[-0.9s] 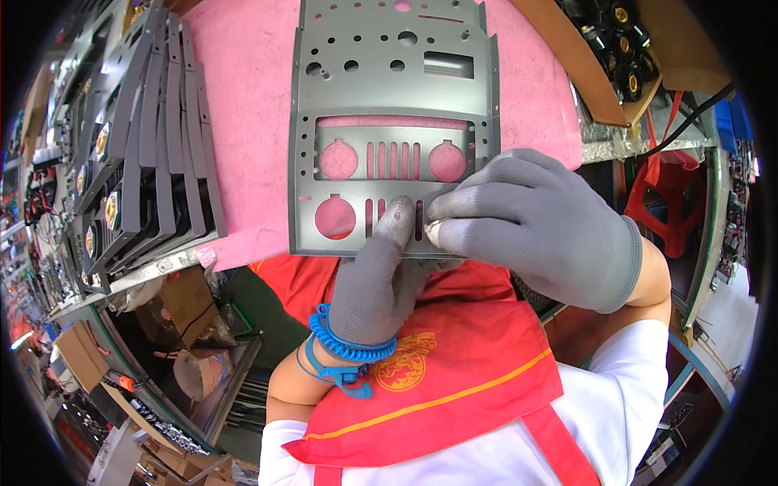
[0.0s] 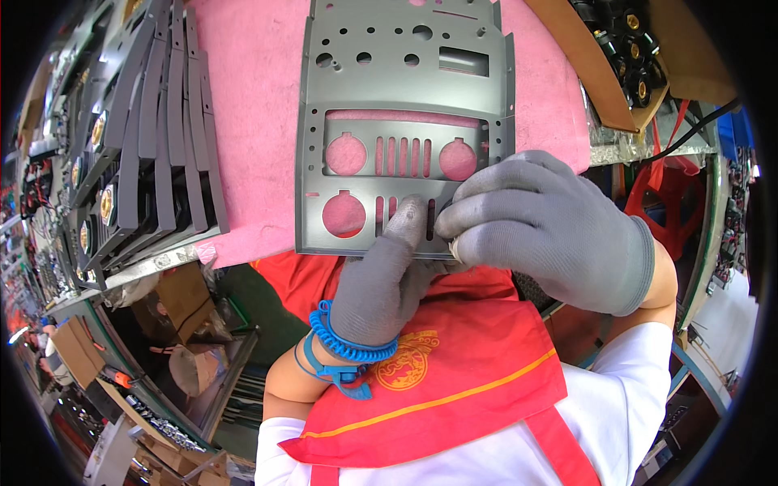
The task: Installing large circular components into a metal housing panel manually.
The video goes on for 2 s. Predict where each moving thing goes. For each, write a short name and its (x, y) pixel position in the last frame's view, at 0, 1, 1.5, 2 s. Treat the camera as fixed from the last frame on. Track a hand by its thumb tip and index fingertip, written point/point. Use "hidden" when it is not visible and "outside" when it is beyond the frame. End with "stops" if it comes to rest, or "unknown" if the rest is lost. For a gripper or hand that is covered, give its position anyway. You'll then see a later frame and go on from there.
gray metal housing panel with cutouts: (407, 103) (392, 108) (305, 136) (367, 99)
left hand: (427, 249)/(434, 210) (439, 267)/(433, 225) (423, 253)/(426, 212) (417, 267)/(407, 231)
right hand: (487, 250)/(469, 236) (489, 260)/(481, 220) (445, 263)/(475, 228) (484, 341)/(452, 302)

